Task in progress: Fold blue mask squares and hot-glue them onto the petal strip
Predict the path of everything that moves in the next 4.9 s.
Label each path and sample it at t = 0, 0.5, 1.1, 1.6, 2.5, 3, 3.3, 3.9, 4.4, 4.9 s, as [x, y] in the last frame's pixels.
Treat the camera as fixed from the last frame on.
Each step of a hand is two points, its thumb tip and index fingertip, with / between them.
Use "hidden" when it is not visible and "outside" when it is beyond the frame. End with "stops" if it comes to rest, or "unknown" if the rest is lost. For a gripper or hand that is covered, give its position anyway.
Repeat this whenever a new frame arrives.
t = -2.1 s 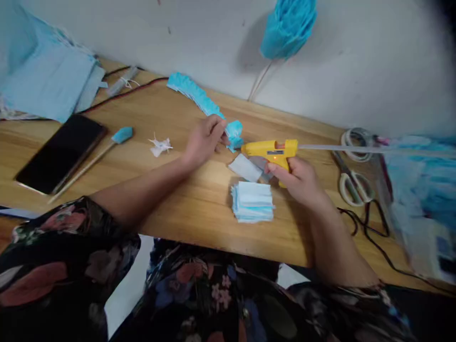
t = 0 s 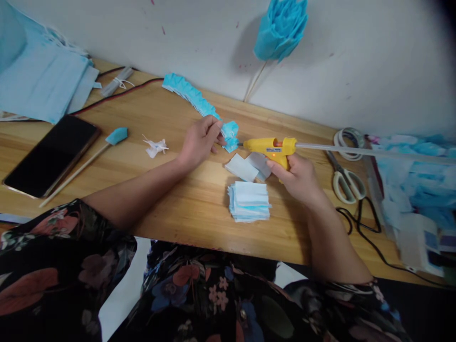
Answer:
yellow hot glue gun: [274, 149] [296, 138] [296, 143] stops
folded blue petal: [230, 130] [230, 130] [236, 133] [234, 134] [230, 145] stops
left hand: [224, 121]/[221, 132] [225, 120]/[221, 132] [226, 125]/[223, 137] [227, 126]/[225, 139] [226, 122]/[229, 132] [225, 123]/[228, 132] [227, 120]/[228, 131] [226, 120]/[227, 128] [226, 142]/[231, 133] [224, 147]/[238, 136]
right hand: [265, 160]/[273, 168] [287, 147]/[282, 151] [308, 137]/[305, 153] [244, 130]/[241, 132] [241, 147]/[238, 152] stops

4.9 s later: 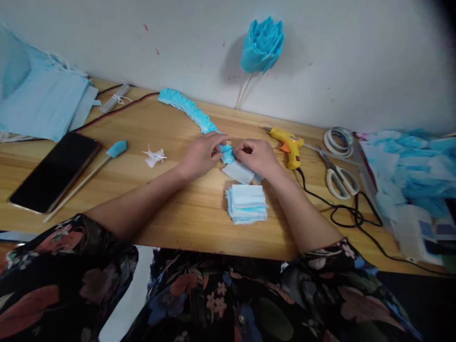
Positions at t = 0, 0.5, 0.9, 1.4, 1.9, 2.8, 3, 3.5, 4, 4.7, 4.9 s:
left hand: [220, 153]/[233, 142] [218, 153]/[238, 135] [217, 153]/[237, 132] [218, 150]/[233, 130] [212, 140]/[220, 130] [209, 150]/[221, 155] [209, 153]/[221, 158] [208, 155]/[221, 159] [212, 153]/[223, 150] stops
right hand: [236, 151]/[235, 157] [235, 148]/[241, 159] [239, 145]/[234, 151] [235, 153]/[225, 156] [233, 154]/[225, 155] [237, 149]/[230, 144] [234, 152]/[225, 145] [238, 146]/[230, 141] [244, 154]/[236, 150] [240, 147]/[226, 136] [239, 148]/[225, 136]

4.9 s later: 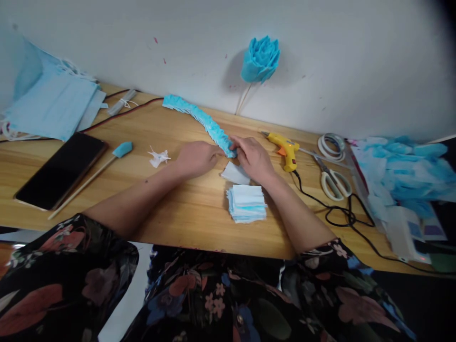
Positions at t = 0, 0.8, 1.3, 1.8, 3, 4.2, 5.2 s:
right hand: [239, 151]/[225, 139] [246, 147]/[235, 134] [240, 152]/[226, 139] [242, 151]/[230, 137] [244, 154]/[233, 148] [240, 153]/[229, 142] [240, 153]/[228, 138]

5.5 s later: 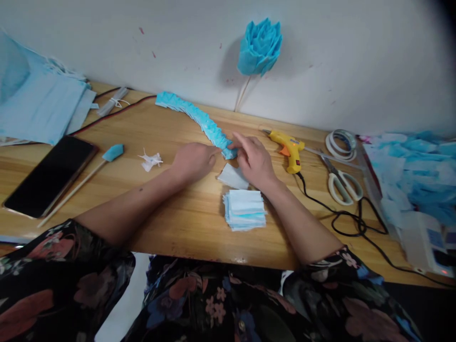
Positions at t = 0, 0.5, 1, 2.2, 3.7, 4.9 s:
right hand: [239, 151]/[227, 132] [226, 152]/[221, 132] [229, 151]/[224, 131] [236, 151]/[225, 130] [250, 142]/[243, 126] [235, 149]/[228, 135]

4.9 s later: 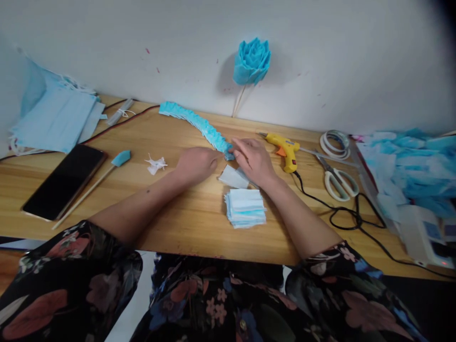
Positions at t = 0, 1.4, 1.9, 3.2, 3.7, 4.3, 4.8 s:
left hand: [213, 159]/[220, 158] [213, 159]/[220, 157] [213, 158]/[220, 156] [216, 153]/[209, 161] [217, 154]/[207, 163] [230, 168]/[228, 171] [235, 174]/[238, 175]
right hand: [234, 151]/[227, 139] [240, 144]/[232, 133] [235, 148]/[227, 138] [256, 136]/[253, 149] [245, 142]/[247, 157] [262, 138]/[259, 148] [258, 164]/[259, 166]

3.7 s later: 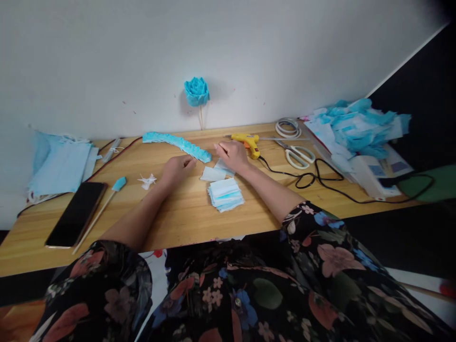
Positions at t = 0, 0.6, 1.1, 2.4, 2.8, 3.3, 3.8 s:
blue and white mask square: [224, 166] [224, 166] [226, 164] [221, 146] [202, 152] stops
left hand: [195, 160]/[190, 170] [206, 167]/[208, 171] [211, 170]/[215, 172] [211, 166]/[215, 171] [205, 159]/[209, 157] [204, 157]/[211, 161] [204, 158]/[207, 164]
right hand: [214, 145]/[220, 156] [225, 139]/[227, 147] [232, 160]/[233, 161] [228, 146]/[230, 147] [213, 166]/[206, 164] [218, 157]/[210, 153] [225, 145]/[220, 141]

